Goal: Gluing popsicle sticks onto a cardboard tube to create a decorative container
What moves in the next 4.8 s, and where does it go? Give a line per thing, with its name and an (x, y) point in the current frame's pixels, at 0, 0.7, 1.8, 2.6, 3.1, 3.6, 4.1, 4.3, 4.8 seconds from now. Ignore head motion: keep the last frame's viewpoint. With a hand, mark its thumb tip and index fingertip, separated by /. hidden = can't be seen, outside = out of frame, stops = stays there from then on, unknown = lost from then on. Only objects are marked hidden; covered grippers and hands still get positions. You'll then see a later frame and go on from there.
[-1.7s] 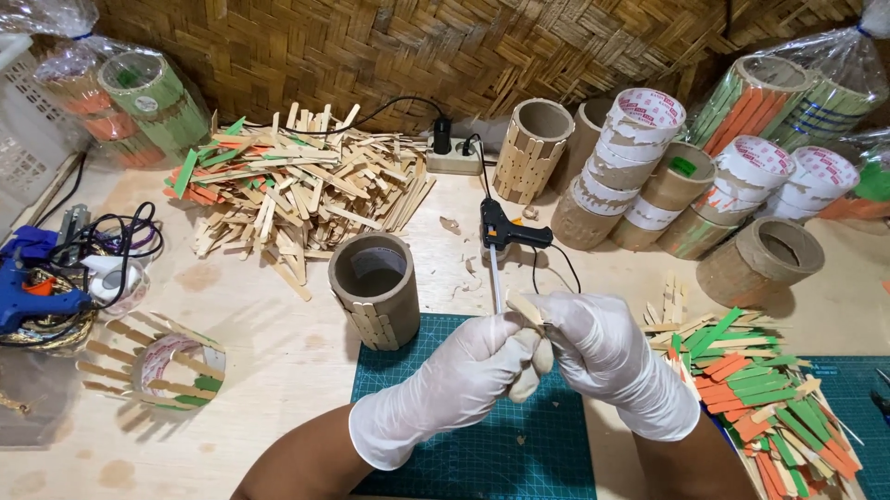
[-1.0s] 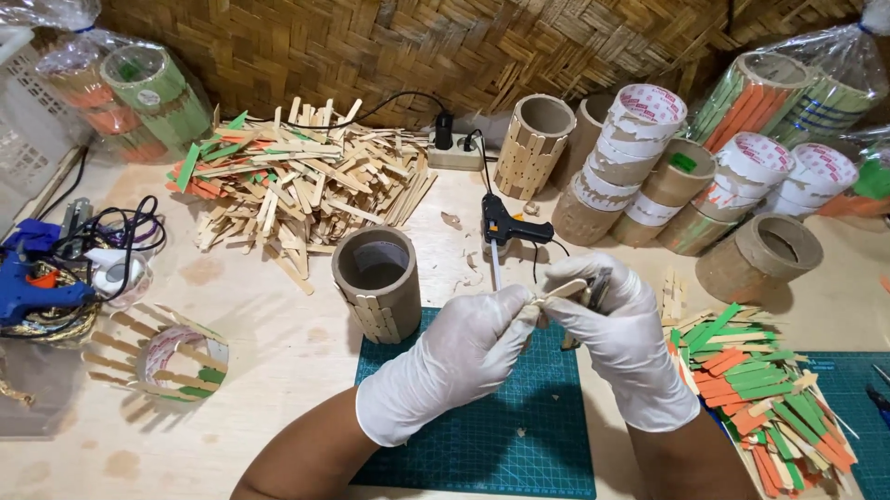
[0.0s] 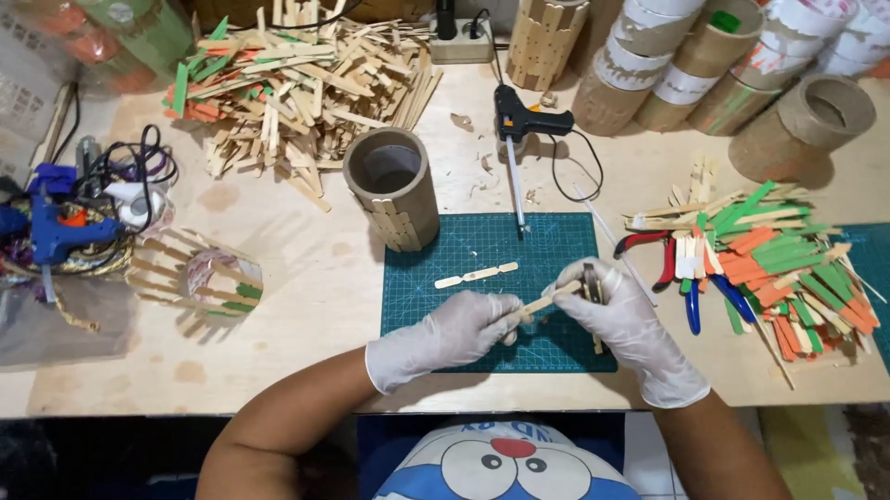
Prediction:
small metal clipper: (592, 283) (589, 272) (710, 147) (742, 136) (709, 117) (625, 126) (603, 137) (594, 141) (573, 152)
notched wooden popsicle stick: (476, 275) (476, 275) (501, 252) (556, 258) (537, 253) (518, 248) stops
plain wooden popsicle stick: hidden hidden hidden hidden (649, 162) (594, 156) (580, 156) (578, 138) (566, 131)
left hand: (519, 318)/(516, 336) (512, 311)/(527, 318) (503, 333)/(515, 289) (551, 274)/(555, 265) (581, 207)/(606, 170) (565, 198)/(570, 203) (554, 184)/(554, 213) (532, 170)/(548, 191) (542, 163)/(552, 192)
right hand: (549, 296)/(553, 277) (551, 288)/(553, 287) (702, 157)/(696, 143) (705, 154)/(720, 136) (648, 156)/(676, 105) (624, 144)/(613, 78) (600, 164)/(564, 145) (588, 176)/(556, 149) (579, 158)/(553, 163)

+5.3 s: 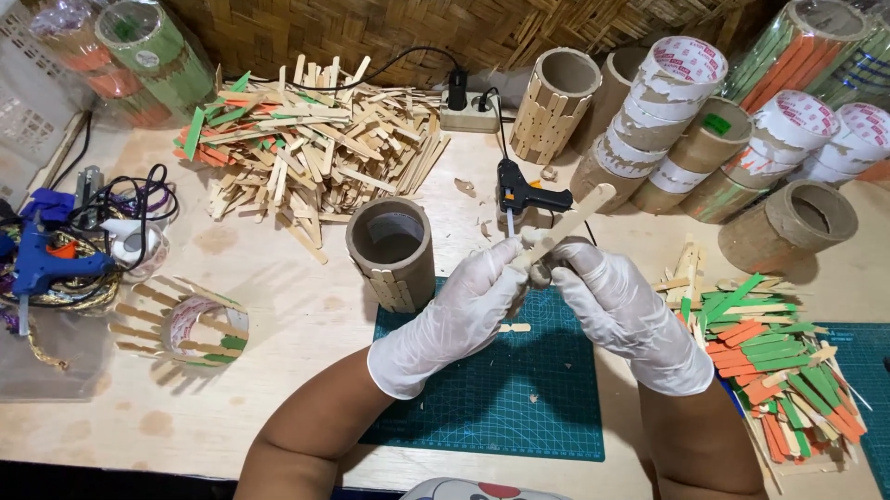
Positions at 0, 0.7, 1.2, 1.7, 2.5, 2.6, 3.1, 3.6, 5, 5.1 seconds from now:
small metal clipper: (551, 260) (560, 267) (565, 278) (561, 281) (554, 271) (553, 271) hidden hidden hidden hidden
plain wooden popsicle stick: (565, 226) (570, 230) (576, 240) (573, 239) (556, 228) (556, 227) (560, 231) (554, 236) (550, 223) (549, 224)
left hand: (529, 264)/(547, 272) (531, 276)/(556, 260) (547, 276)/(580, 260) (546, 290)/(554, 316) (536, 272)/(550, 301) (537, 270)/(548, 306) (546, 277)/(547, 313) stops
right hand: (548, 268)/(533, 267) (550, 273)/(535, 263) (556, 291)/(538, 250) (547, 284)/(543, 280) (559, 279)/(533, 254) (558, 278)/(535, 252) (564, 286)/(535, 254) (559, 286)/(523, 246) (556, 285)/(531, 249) (561, 285)/(547, 256)

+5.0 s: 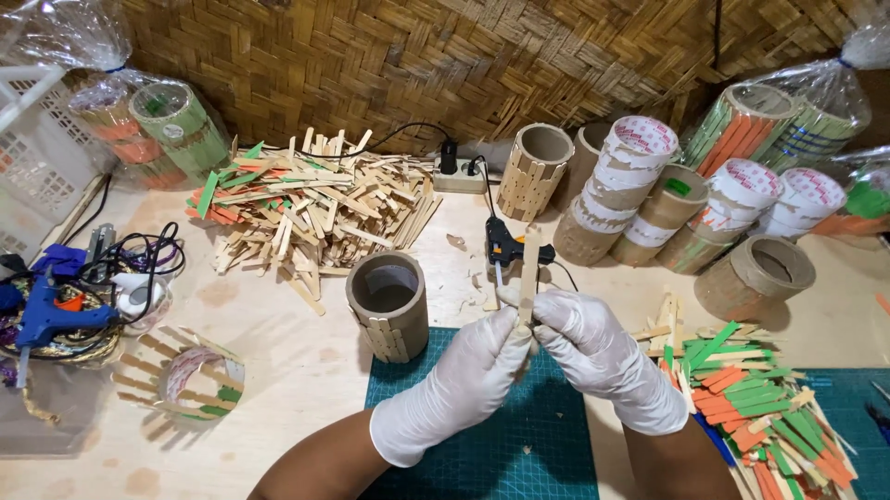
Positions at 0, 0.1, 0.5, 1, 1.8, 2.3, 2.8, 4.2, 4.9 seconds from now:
plain wooden popsicle stick: (528, 278) (528, 278) (526, 280) (544, 288) (531, 275) (538, 273) (541, 279) (533, 281) (541, 288)
left hand: (528, 330)/(531, 355) (528, 329)/(533, 360) (530, 334)/(535, 360) (529, 327)/(532, 354) (513, 308)/(525, 342) (522, 318)/(544, 297) (523, 322)/(533, 351) (524, 321)/(526, 359) (526, 333)/(522, 369)
right hand: (536, 333)/(512, 301) (541, 333)/(526, 307) (541, 336)/(522, 302) (542, 341)/(548, 265) (544, 311)/(533, 304) (545, 309)/(536, 308) (545, 319)/(534, 299) (534, 326)/(526, 306) (541, 330)/(536, 307)

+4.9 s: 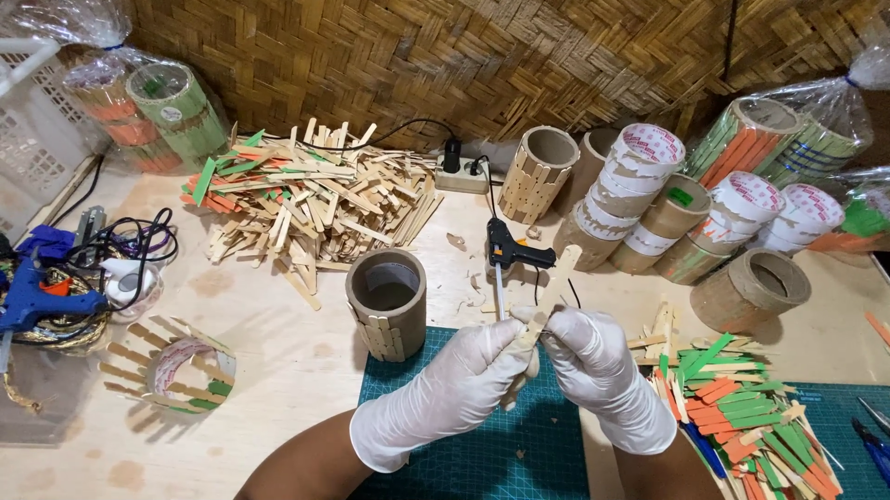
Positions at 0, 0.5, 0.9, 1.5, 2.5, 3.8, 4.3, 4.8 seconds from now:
plain wooden popsicle stick: (551, 294) (556, 294) (558, 293) (562, 295) (556, 293) (529, 301) (518, 290) (523, 300)
left hand: (534, 340)/(529, 376) (535, 336)/(531, 375) (537, 336)/(532, 377) (530, 338)/(542, 344) (524, 335)/(508, 349) (521, 310)/(545, 300) (510, 301)/(536, 300) (517, 309)/(541, 312)
right hand: (547, 337)/(544, 314) (549, 333)/(547, 314) (550, 334)/(542, 311) (555, 337)/(547, 316) (571, 317)/(554, 297) (552, 302)/(541, 314) (567, 320)/(563, 315) (578, 344)/(546, 347)

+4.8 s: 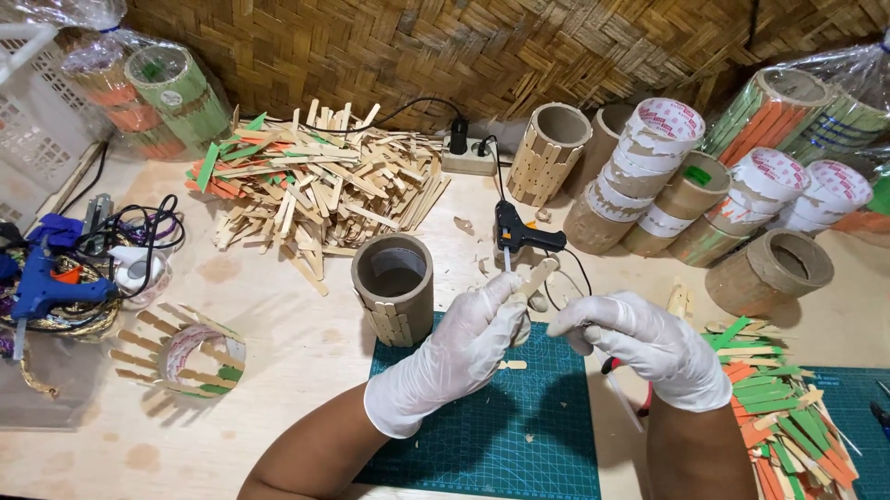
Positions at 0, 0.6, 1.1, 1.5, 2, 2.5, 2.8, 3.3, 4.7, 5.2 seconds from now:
small metal clipper: hidden (567, 312) (562, 312) (559, 306) (557, 306) (556, 306) (554, 306) (558, 310) (558, 304) (552, 296)
plain wooden popsicle stick: (531, 285) (542, 302) (543, 304) (542, 297) (538, 297) (537, 296) (537, 295) (545, 299) (546, 294) (538, 286)
left hand: (525, 294)/(550, 296) (532, 287)/(557, 306) (536, 315)/(565, 287) (537, 311)/(561, 295) (535, 306)/(559, 296) (534, 305)/(553, 295) (536, 307)/(553, 290) (541, 313)/(545, 342) (541, 322)/(555, 339) (536, 300)/(541, 328)
right hand: (589, 330)/(555, 332) (579, 325)/(543, 311) (578, 324)/(534, 294) (570, 319)/(530, 288) (568, 319)/(527, 281) (570, 317)/(530, 277) (566, 317)/(526, 283) (568, 322)/(522, 279) (557, 311)/(524, 272) (559, 303)/(526, 269)

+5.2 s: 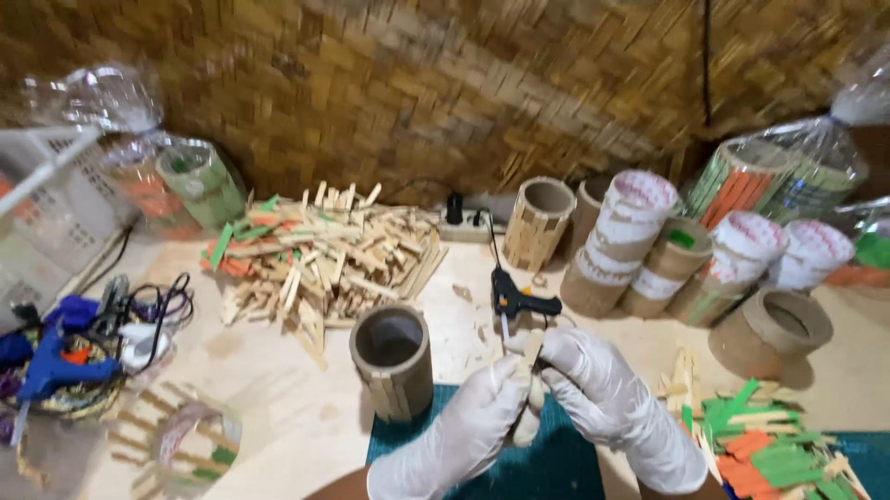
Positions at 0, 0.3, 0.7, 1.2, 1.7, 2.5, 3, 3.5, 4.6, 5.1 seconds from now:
plain wooden popsicle stick: (528, 356) (530, 339) (523, 345) (528, 348) (525, 351) (529, 357) (531, 359) (512, 337) (528, 351) (530, 354)
left hand: (529, 370)/(536, 398) (528, 352)/(531, 389) (525, 358)/(532, 392) (527, 364)/(527, 400) (527, 366)/(531, 399) (528, 363)/(533, 393) (531, 364)/(539, 391) (510, 345)/(524, 374) (524, 363)/(540, 394) (524, 366)/(538, 406)
right hand: (548, 373)/(515, 339) (547, 360)/(512, 332) (540, 363)/(521, 333) (544, 368)/(516, 336) (543, 368)/(525, 343) (542, 371)/(522, 326) (539, 372)/(531, 370) (557, 342)/(541, 335) (534, 356)/(529, 342) (521, 370)/(519, 341)

